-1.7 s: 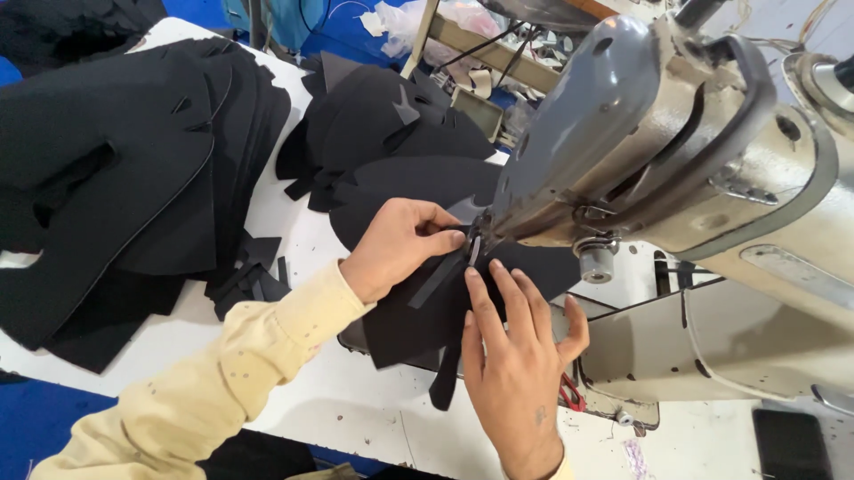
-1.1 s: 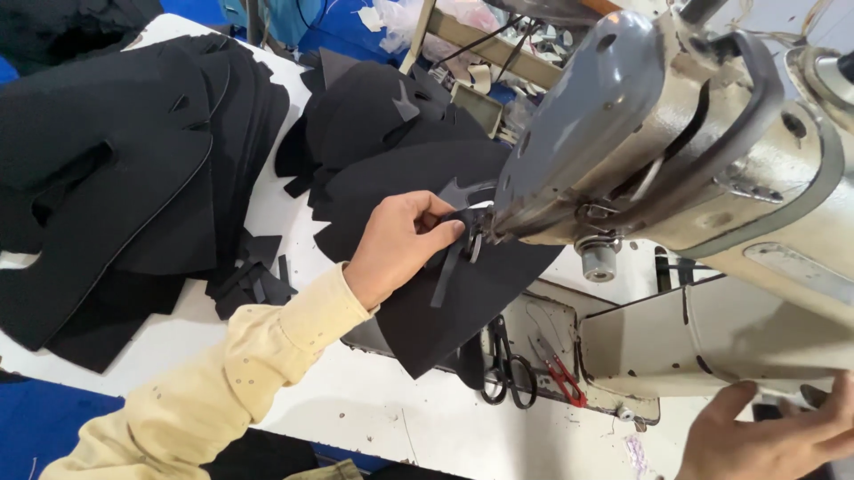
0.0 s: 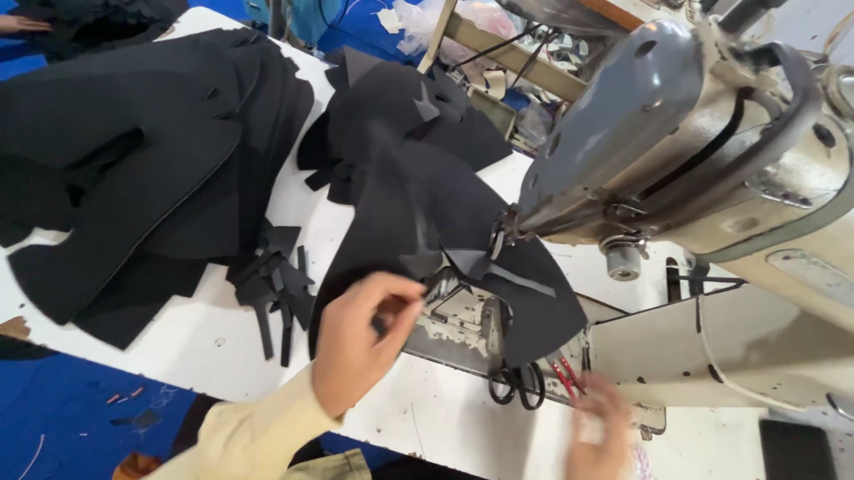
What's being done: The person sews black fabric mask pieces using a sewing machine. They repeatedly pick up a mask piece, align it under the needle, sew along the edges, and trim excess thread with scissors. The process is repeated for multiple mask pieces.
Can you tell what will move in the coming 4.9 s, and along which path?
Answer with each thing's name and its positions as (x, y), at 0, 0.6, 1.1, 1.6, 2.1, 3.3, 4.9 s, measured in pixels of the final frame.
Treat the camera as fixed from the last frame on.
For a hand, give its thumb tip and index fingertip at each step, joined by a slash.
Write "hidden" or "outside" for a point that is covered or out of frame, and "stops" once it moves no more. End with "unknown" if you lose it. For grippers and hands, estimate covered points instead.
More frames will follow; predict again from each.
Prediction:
black-handled scissors: (512, 373) (504, 424) (415, 405) (431, 386) (467, 342) stops
black fabric mask piece: (487, 247) (487, 247) (487, 247) (487, 247) (437, 242) (490, 275) (492, 265)
black fabric mask piece: (380, 233) (350, 274) (327, 271) (317, 113) (386, 69) stops
grey arrow-shaped trim piece: (480, 267) (480, 267) (480, 267) (480, 267) (479, 282) (483, 269) (481, 247)
left hand: (425, 308)/(419, 299) (305, 290)/(287, 283) (271, 297)/(250, 288) (424, 243)/(397, 268) (477, 290)/(474, 288) (477, 225)/(477, 211) (484, 281)/(469, 255)
right hand: (582, 406)/(604, 382) (509, 422)/(500, 403) (428, 410)/(430, 385) (450, 413)/(446, 390) (531, 321)/(525, 288) (484, 341)/(510, 296) (481, 314)/(466, 312)

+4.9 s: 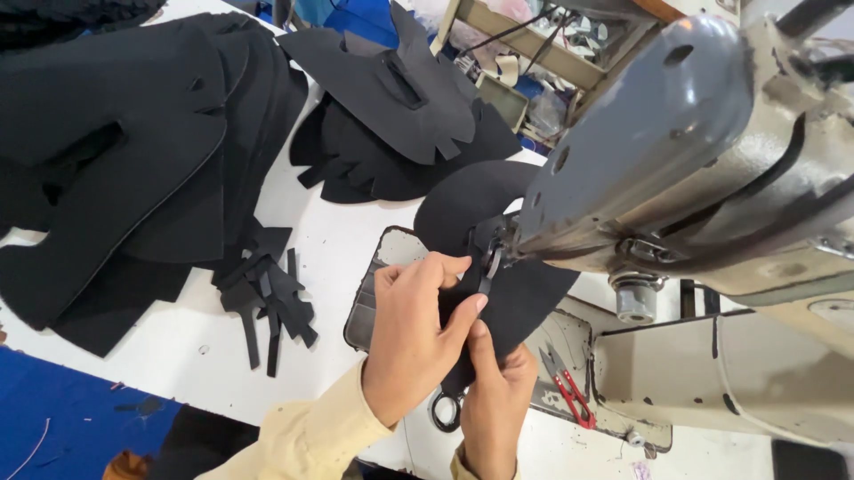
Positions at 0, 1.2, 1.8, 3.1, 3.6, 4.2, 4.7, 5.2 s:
black fabric mask piece: (494, 273) (408, 266) (414, 311) (432, 263) (458, 222) (479, 238) stops
black fabric mask piece: (107, 140) (107, 140) (107, 140) (107, 140) (107, 140) (107, 140) (114, 152) (490, 367)
grey arrow-shaped trim piece: (483, 253) (428, 286) (464, 332) hidden hidden hidden hidden hidden
left hand: (482, 299)/(467, 269) (438, 231)/(404, 211) (422, 322)/(397, 272) (446, 235)/(442, 190) (490, 200)/(510, 143) (338, 240)/(315, 196) (144, 252)/(79, 254) (353, 341)/(346, 315)
right hand: (480, 328)/(464, 324) (657, 440)/(679, 416) (542, 301)/(549, 283) (503, 286)/(521, 241) (492, 286)/(539, 266) (504, 324)/(546, 279) (408, 443)/(409, 425) outside/(492, 428)

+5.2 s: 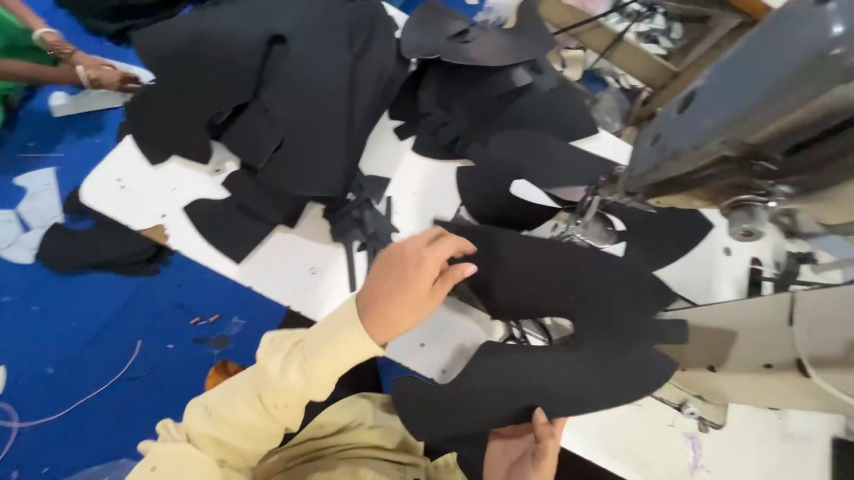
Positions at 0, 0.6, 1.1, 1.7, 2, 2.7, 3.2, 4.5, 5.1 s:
black fabric mask piece: (554, 327) (581, 384) (567, 358) (568, 361) (564, 359) (497, 352) (504, 364) (503, 367) (504, 376)
grey arrow-shaped trim piece: hidden (398, 214) (535, 375) (536, 370) (531, 367) (512, 364) (516, 373) (510, 383) (511, 387)
left hand: (466, 260)/(460, 239) (411, 229)/(403, 204) (527, 370)/(526, 357) (528, 364)/(510, 358) (528, 361)/(518, 337) (507, 359)/(516, 342) (490, 351)/(499, 345) (502, 377)/(498, 371) (510, 377)/(503, 372)
right hand: (542, 409)/(560, 371) (582, 434)/(613, 365) (555, 401)/(578, 358) (555, 406)/(577, 365) (553, 406)/(570, 368) (545, 357)/(533, 348) (541, 368)/(542, 358) (532, 376)/(534, 365) (535, 382)/(537, 370)

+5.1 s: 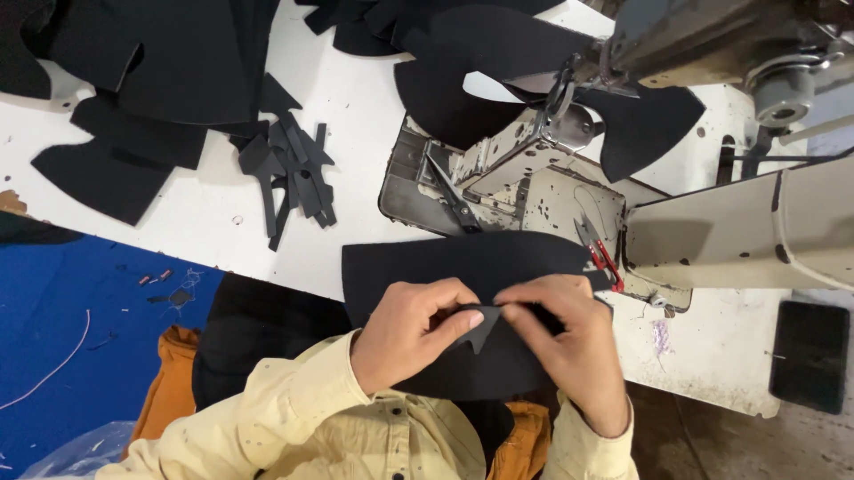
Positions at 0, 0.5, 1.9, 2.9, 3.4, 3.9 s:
black fabric mask piece: (474, 304) (550, 298) (533, 121) (527, 102) (515, 110) (518, 119)
grey arrow-shaped trim piece: (480, 325) (518, 310) (528, 136) (527, 125) (529, 96) (529, 101)
left hand: (478, 316)/(470, 310) (519, 297)/(510, 295) (543, 113)/(531, 124) (542, 92)/(540, 94) (547, 62)/(539, 61) (546, 61)/(536, 60)
right hand: (506, 316)/(507, 303) (586, 353)/(583, 326) outside (563, 182)/(570, 129) (790, 251)/outside (822, 272)/outside

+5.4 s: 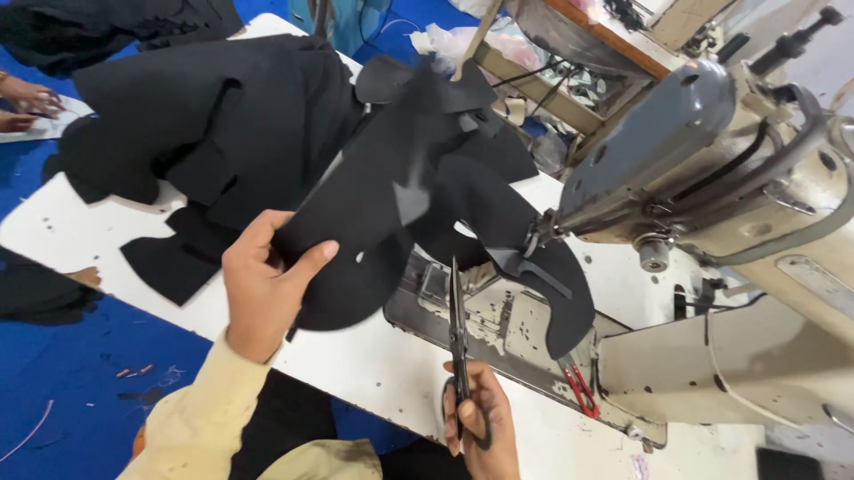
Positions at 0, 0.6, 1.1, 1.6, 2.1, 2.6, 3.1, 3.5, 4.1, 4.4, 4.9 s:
black-handled scissors: (459, 367) (477, 366) stops
black fabric mask piece: (367, 220) (393, 350) (381, 384) (379, 383) (384, 389) (389, 384) (276, 212) (413, 93) (445, 123) stops
black fabric mask piece: (507, 233) (507, 233) (507, 233) (507, 233) (507, 233) (507, 233) (507, 233) (507, 233) (507, 233) (504, 233) (481, 226)
left hand: (333, 248)/(314, 230) (333, 430)/(339, 399) (374, 397)/(379, 372) (373, 368)/(386, 355) (372, 364)/(385, 348) (363, 402)/(371, 353) (254, 210)/(250, 192) (364, 77)/(342, 47) (441, 304)/(455, 294) (514, 250)/(513, 267) (521, 271)/(521, 276)
right hand: (454, 397)/(453, 368) (449, 402)/(449, 369) (424, 432)/(423, 405) (421, 434)/(419, 401) (426, 429)/(419, 399) (439, 422)/(436, 391) (432, 377)/(425, 359) (426, 377)/(417, 359) (434, 389)/(429, 371) (522, 400)/(517, 384) (562, 285)/(556, 252)

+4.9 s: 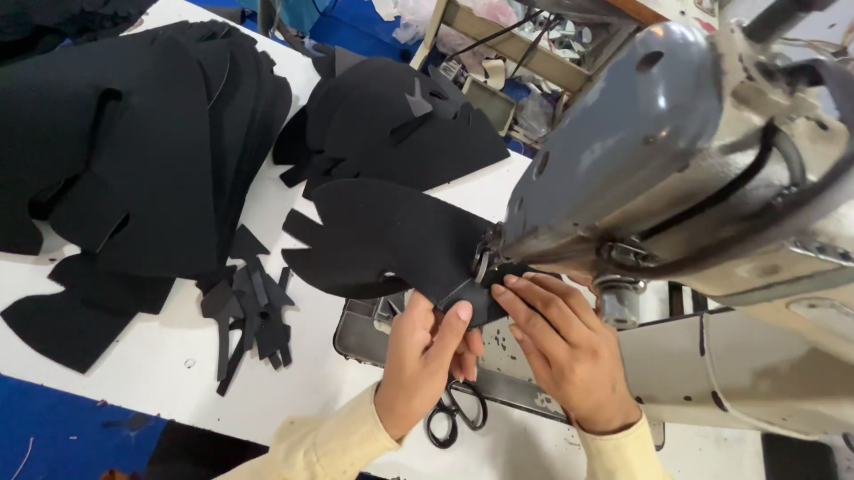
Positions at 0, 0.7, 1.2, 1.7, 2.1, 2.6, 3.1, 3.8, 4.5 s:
black fabric mask piece: (420, 247) (475, 232) (478, 263) (489, 267) (495, 270) (490, 273) (490, 271) (488, 270) (483, 251)
grey arrow-shaped trim piece: (467, 293) (469, 278) (471, 268) (473, 261) (474, 263) (470, 258) (471, 255) (474, 248) (479, 220)
left hand: (463, 308)/(467, 310) (463, 254)/(461, 265) (474, 257)/(481, 266) (463, 347)/(481, 308) (457, 348)/(467, 322) (449, 347)/(461, 323) (465, 304)/(444, 248) (463, 299)/(449, 260) (459, 284)/(450, 245)
right hand: (513, 322)/(501, 285) (469, 377)/(492, 292) (423, 368)/(476, 296) (497, 360)/(483, 334) (496, 356)/(476, 331) (492, 348)/(474, 330) (469, 335)/(461, 319) (473, 323)/(459, 312) (485, 298)/(457, 302)

